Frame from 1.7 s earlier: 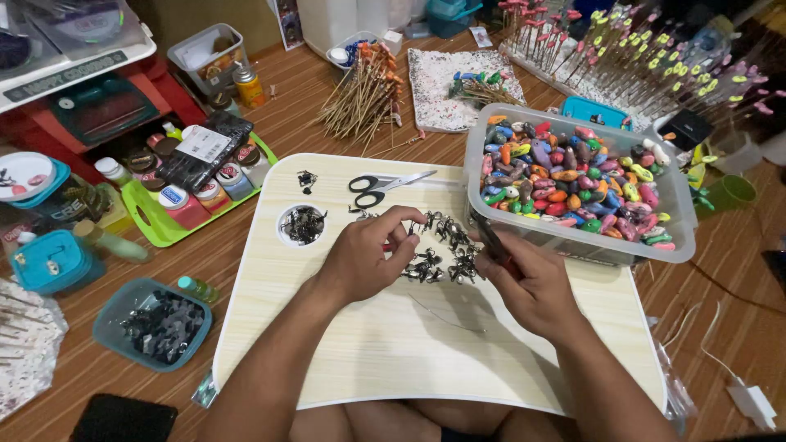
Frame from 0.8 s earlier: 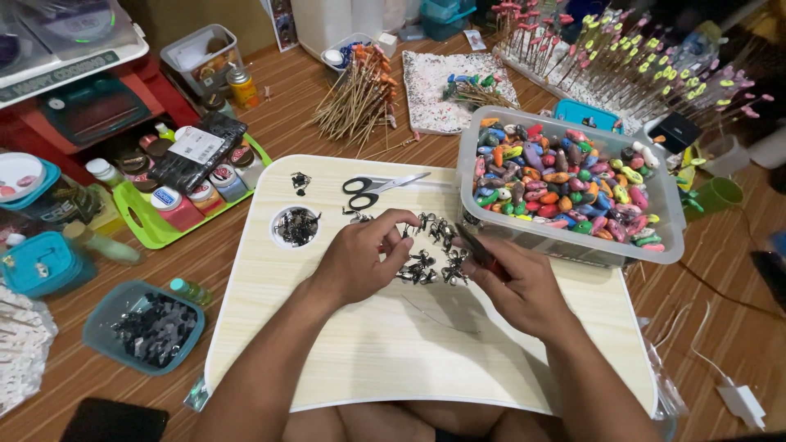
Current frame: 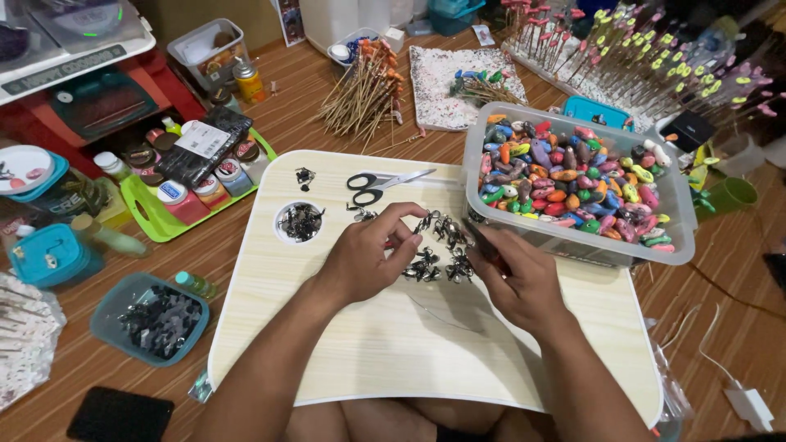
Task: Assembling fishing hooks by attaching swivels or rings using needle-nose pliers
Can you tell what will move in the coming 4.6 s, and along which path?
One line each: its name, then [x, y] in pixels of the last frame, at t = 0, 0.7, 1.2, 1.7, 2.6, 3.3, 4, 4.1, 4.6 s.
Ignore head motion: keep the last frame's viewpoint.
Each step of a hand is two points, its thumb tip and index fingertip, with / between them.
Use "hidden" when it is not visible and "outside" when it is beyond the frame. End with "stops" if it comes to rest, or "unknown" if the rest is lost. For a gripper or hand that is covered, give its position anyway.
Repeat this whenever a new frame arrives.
small dark fishing hook: [421, 225] [427, 196] [422, 202] [429, 208] [439, 223] [440, 227] [438, 232] [437, 230] hidden
left hand: [414, 241]/[423, 217] [423, 211]/[427, 187] [419, 217]/[424, 194] [423, 221]/[434, 199] [434, 234]/[443, 211] [433, 238]/[448, 220] [430, 243]/[449, 231] [429, 241]/[448, 231] [386, 220]/[404, 208]
right hand: [470, 252]/[468, 235] [470, 241]/[468, 222] [468, 244]/[461, 228] [486, 255]/[471, 229] [489, 262]/[478, 237] [485, 266]/[474, 237] stops

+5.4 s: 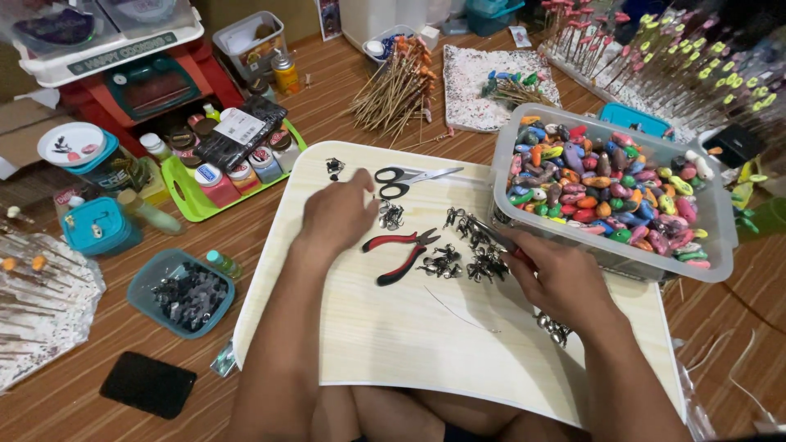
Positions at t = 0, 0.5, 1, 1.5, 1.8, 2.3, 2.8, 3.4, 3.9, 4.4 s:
red-handled needle-nose pliers: [507, 246] [519, 244] [509, 252] [519, 248] [517, 249] [516, 249] [519, 237] [520, 243] [512, 244] [525, 243]
small dark fishing hook: hidden hidden hidden hidden hidden hidden hidden hidden [436, 186] [470, 200]
left hand: [374, 204]/[369, 193] [387, 210]/[383, 217] [408, 225]/[397, 227] [411, 222]/[402, 220] [409, 219]/[401, 217] [400, 219]/[401, 218] [408, 218]/[403, 219] [411, 206]/[406, 210] [426, 195]/[422, 195] [462, 209]/[457, 210]
right hand: [514, 267]/[505, 238] [517, 260]/[515, 230] [505, 263]/[500, 240] [508, 250]/[506, 234] [512, 251]/[507, 234] [507, 250]/[503, 235] [511, 241]/[506, 224] [516, 242]/[505, 229] [506, 246]/[500, 231] [506, 239]/[504, 227]

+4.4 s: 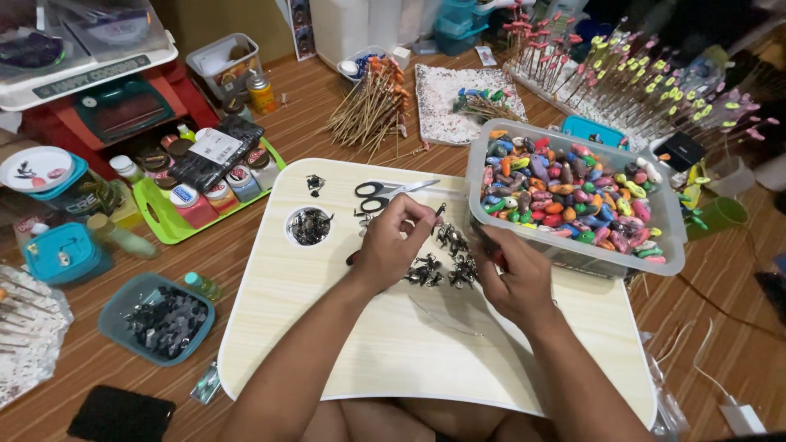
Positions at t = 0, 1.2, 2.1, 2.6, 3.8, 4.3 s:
small red-and-black cutting pliers: [352, 259] [352, 259] [352, 259] [395, 252] [406, 241] [407, 240]
small dark fishing hook: [440, 211] [463, 238] hidden hidden [449, 230] [453, 231]
left hand: [433, 220]/[428, 221] [462, 252]/[454, 252] [403, 265]/[382, 245] [402, 276]/[380, 252] [411, 252]/[418, 248] [412, 250]/[419, 248]
right hand: [474, 246]/[472, 234] [467, 252]/[471, 249] [469, 252]/[472, 251] [473, 249]/[475, 252] [464, 244]/[466, 253] [466, 246]/[468, 253]

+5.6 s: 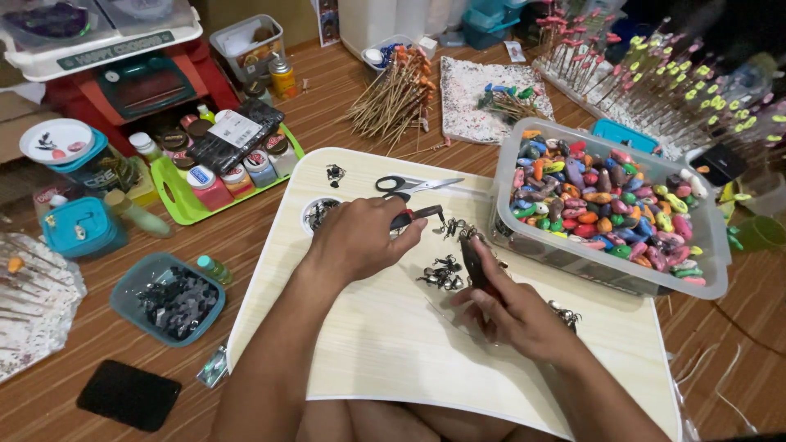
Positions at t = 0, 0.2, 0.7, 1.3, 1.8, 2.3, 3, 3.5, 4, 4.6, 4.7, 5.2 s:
red-handled needle-nose pliers: [476, 273] [461, 278] [462, 269] [472, 263] [468, 264] [488, 261] [511, 269] [518, 278] [515, 277] [505, 281] [503, 280] [515, 267]
small red-and-black cutting pliers: [400, 220] [400, 224] [414, 232] [424, 232] [424, 230] [412, 226] [436, 249] [427, 239] [426, 247] [429, 250] [428, 248] [419, 236]
small dark fishing hook: [441, 215] [441, 219] [451, 226] [464, 225] [464, 223] [451, 221] [474, 251] [463, 242] [461, 253] [462, 258] [461, 256] [458, 235]
left hand: [417, 224]/[396, 225] [419, 225]/[396, 225] [434, 235]/[411, 235] [448, 230]/[424, 238] [446, 229]/[421, 235] [435, 229]/[411, 228] [458, 253]/[431, 259] [450, 246]/[422, 240] [447, 256]/[421, 249] [450, 257]/[421, 250] [448, 254]/[420, 247] [443, 241]/[417, 241]
right hand: [480, 295]/[473, 237] [464, 299]/[459, 241] [466, 293]/[466, 236] [481, 282]/[478, 236] [471, 289]/[478, 231] [477, 285]/[465, 258] [480, 274]/[485, 263] [507, 279]/[501, 258] [526, 292]/[526, 280] [520, 292]/[515, 281] [517, 295]/[515, 282] [519, 281]/[513, 266]

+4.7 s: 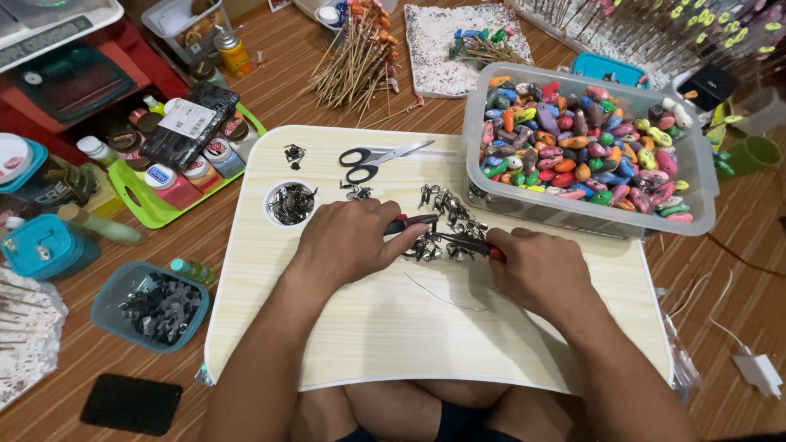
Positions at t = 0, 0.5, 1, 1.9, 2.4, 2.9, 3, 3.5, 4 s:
red-handled needle-nose pliers: [483, 248] [492, 234] [486, 238] [492, 251] [536, 220] [534, 218] [532, 219] [522, 231] [508, 251]
small red-and-black cutting pliers: [394, 226] [383, 214] [381, 212] [415, 229] [395, 210] [390, 214] [390, 214] [368, 226] [368, 226]
small dark fishing hook: [435, 228] [426, 208] [423, 204] [460, 224] hidden hidden hidden [472, 234] [457, 237]
left hand: [418, 230]/[390, 225] [409, 217]/[385, 219] [407, 213]/[383, 214] [440, 231]/[416, 234] [405, 217]/[382, 205] [395, 230]/[371, 210] [395, 231]/[371, 210] [460, 236]/[459, 228] [446, 228]/[454, 221]
right hand: [498, 262]/[496, 249] [498, 248]/[491, 233] [485, 250]/[479, 234] [463, 241]/[462, 234] [500, 218]/[493, 223] [497, 220]/[493, 223] [496, 220]/[494, 223] [483, 228]/[478, 237] [470, 242]/[468, 246]

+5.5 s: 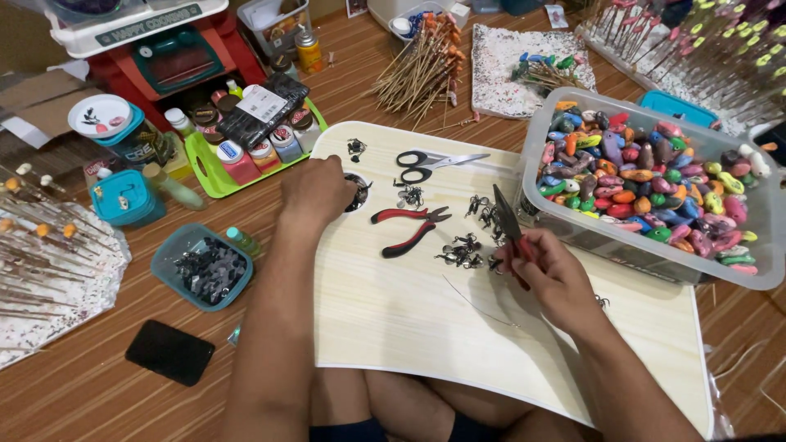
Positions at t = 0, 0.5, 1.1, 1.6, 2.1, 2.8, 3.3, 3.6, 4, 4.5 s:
red-handled needle-nose pliers: [516, 238] [517, 235] [482, 263] [491, 255] [507, 243] [484, 266] stops
black-handled scissors: [434, 163] [434, 163] [434, 163] [434, 163] [434, 163] [422, 165] [442, 184] [477, 208] [558, 242] [529, 229]
left hand: [347, 187]/[333, 178] [389, 184]/[383, 182] [421, 187]/[416, 182] [411, 185]/[408, 181] [418, 196]/[419, 189] [412, 174]/[404, 178] [411, 167]/[416, 176] [431, 178]/[440, 189] [419, 199]/[425, 191] [420, 207]/[418, 203]
right hand: [518, 268]/[507, 241] [516, 258]/[510, 236] [493, 281]/[482, 251] [498, 275]/[492, 244] [505, 262]/[504, 238] [491, 286]/[486, 255] [493, 283]/[489, 252] [504, 258]/[513, 222] [553, 244]/[534, 252] [518, 257]/[520, 232]

